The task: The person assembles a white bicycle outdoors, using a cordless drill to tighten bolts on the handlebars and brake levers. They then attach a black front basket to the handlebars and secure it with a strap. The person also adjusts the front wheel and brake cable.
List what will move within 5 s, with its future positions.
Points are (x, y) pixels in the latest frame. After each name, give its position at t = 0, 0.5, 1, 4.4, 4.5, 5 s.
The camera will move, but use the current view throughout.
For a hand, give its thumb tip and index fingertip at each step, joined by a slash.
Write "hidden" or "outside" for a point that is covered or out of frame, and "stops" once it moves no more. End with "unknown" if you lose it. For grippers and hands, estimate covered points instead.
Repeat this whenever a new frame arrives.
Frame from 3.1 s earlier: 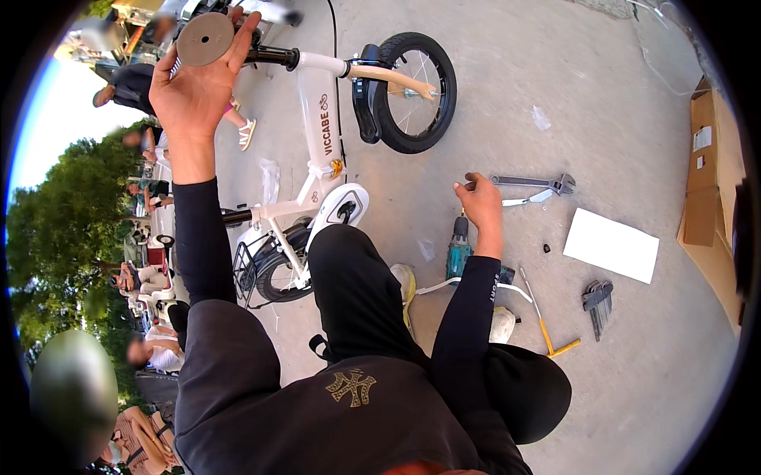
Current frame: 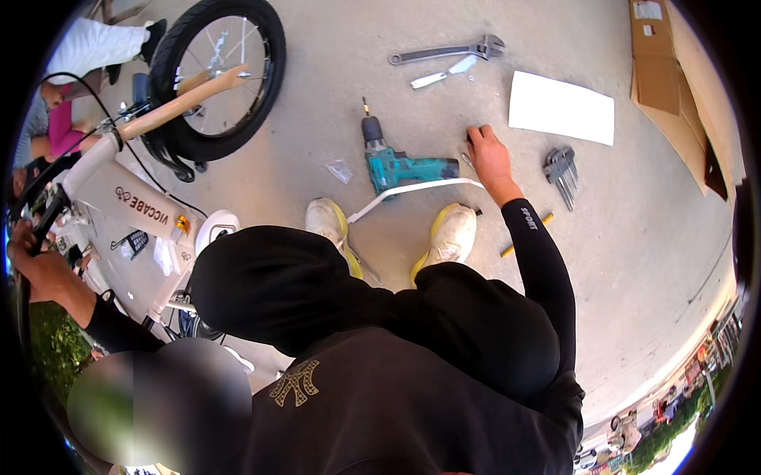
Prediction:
white children's bicycle: (155, 216) (154, 217) (153, 214) (178, 242) stops
small black axle cap: (472, 135) (289, 87) (265, 89) hidden hidden hidden
small black axle cap: hidden hidden hidden (480, 196) (480, 196) (465, 185)
right hand: (470, 144)/(473, 132) (293, 93)/(298, 86) (266, 89)/(266, 85) (491, 195)/(492, 179) (486, 199)/(478, 188) (467, 186)/(462, 178)

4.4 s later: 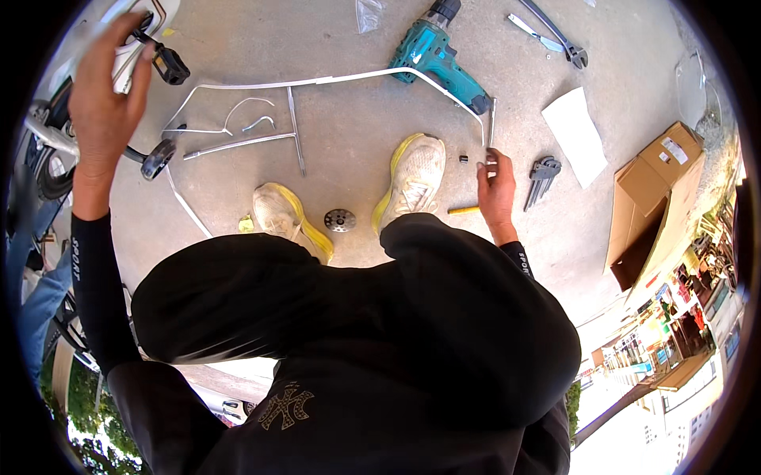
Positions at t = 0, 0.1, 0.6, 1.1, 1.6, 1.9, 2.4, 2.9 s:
small black axle cap: (464, 158) (464, 158) (468, 138) (476, 38) hidden hidden hidden hidden
left hand: (146, 47)/(138, 14) (168, 136)/(172, 116) (192, 130)/(189, 126) (208, 122)/(199, 117) unknown
right hand: (481, 163)/(490, 149) (466, 164)/(466, 150) (473, 139)/(467, 130) (479, 22)/(467, 41) unknown

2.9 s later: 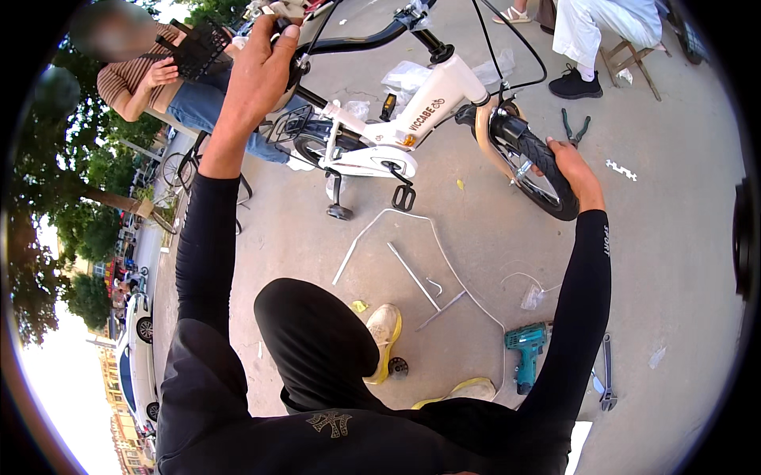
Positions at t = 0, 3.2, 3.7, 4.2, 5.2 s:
white children's bicycle: (414, 126) hidden hidden (366, 189) (394, 178)
small black axle cap: (281, 25) hidden hidden hidden (336, 237)
right hand: (545, 139)/(540, 156) (472, 280)/(478, 276) (473, 265)/(473, 275) (470, 244)/(466, 250) (429, 152)/(432, 161)

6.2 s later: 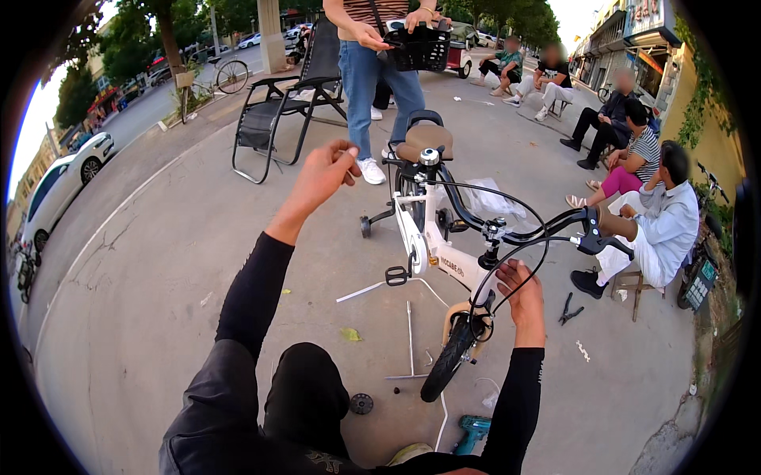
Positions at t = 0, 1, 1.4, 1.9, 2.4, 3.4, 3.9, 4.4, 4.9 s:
black plastic bicycle basket: (419, 47) (354, 102) (297, 155) (355, 305) (386, 346) (420, 356) (421, 331) (379, 327) (412, 304)
black plastic mounting strip: (377, 19) (377, 19) (377, 19) (377, 19) (292, 190) hidden hidden hidden hidden
left hand: (359, 154)/(363, 159) (360, 123)/(346, 102) (285, 195)/(292, 190) (254, 264)/(269, 228) (276, 210)/(306, 212) (287, 313)/(292, 322) (383, 318)/(390, 311) (369, 288)/(371, 289) (422, 258)/(430, 266)
right hand: (522, 262)/(511, 263) (464, 327)/(467, 310) (367, 272)/(396, 218) (400, 312)/(402, 305) (429, 358)/(426, 347) (434, 391)/(455, 363) (421, 373)/(467, 348) (453, 365)/(460, 343) (565, 183)/(571, 166)

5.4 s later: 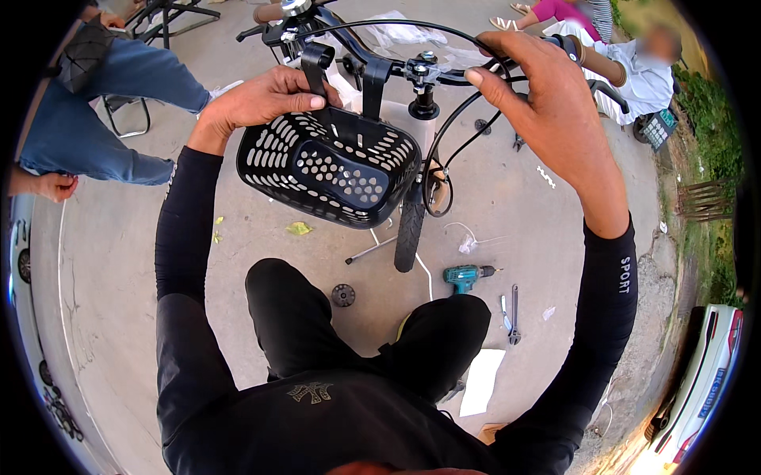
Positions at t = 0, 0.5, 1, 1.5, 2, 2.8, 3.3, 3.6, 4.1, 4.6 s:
white children's bicycle: (410, 107) (449, 81) stops
black plastic bicycle basket: (329, 169) (367, 151) (323, 158) (325, 209) (344, 173) (336, 189) (391, 157) (392, 161) (405, 149) (394, 157)
left hand: (327, 101)/(337, 104) (353, 91)/(362, 93) (308, 102)/(314, 103) (311, 153)/(317, 153) (332, 112)/(339, 116) (319, 131)/(327, 134) (382, 92)/(385, 102) (399, 94)/(401, 105) (404, 71)/(389, 59) (434, 49)/(459, 29)
right hand: (485, 65)/(492, 47) (446, 223)/(452, 202) (442, 201)/(448, 186) (470, 141)/(473, 134) (442, 211)/(448, 194) (455, 206)/(459, 193) (497, 167)/(494, 154) (458, 123)/(467, 115) (463, 97)/(468, 101) (453, 103)/(455, 95)

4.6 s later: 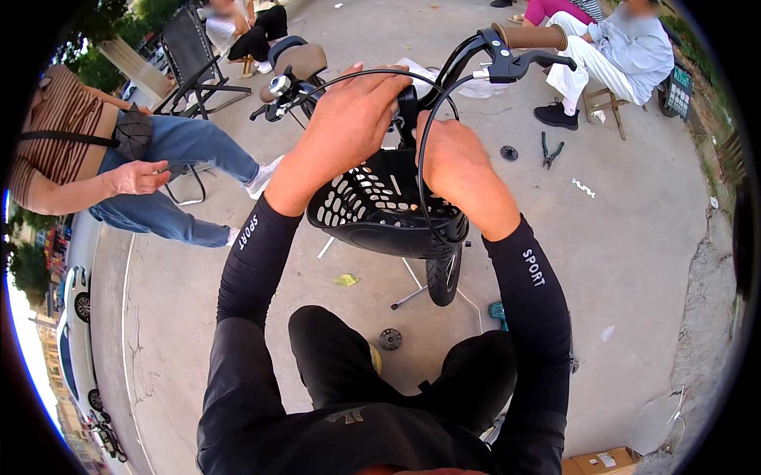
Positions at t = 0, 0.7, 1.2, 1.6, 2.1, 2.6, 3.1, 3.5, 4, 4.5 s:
black plastic bicycle basket: (383, 204) (388, 196) (378, 207) (389, 211) (395, 225) (386, 233) (393, 223) (382, 225) (372, 223) (364, 210)
left hand: (389, 100)/(402, 74) (404, 96)/(414, 84) (404, 93)/(408, 85) (386, 96)/(399, 87) (371, 111)/(401, 103) (371, 162)/(365, 154) (374, 154)/(385, 156) (369, 148)/(359, 137) (354, 134)/(350, 110) (349, 117)/(360, 91)
right hand: (430, 142)/(432, 134) (426, 144)/(431, 134) (427, 158)/(427, 150) (431, 159)/(429, 152) (437, 174)/(438, 168) (398, 150)/(372, 119) (385, 135)/(368, 123) (382, 123)/(373, 112) (379, 114)/(378, 104) (378, 106)/(379, 97)

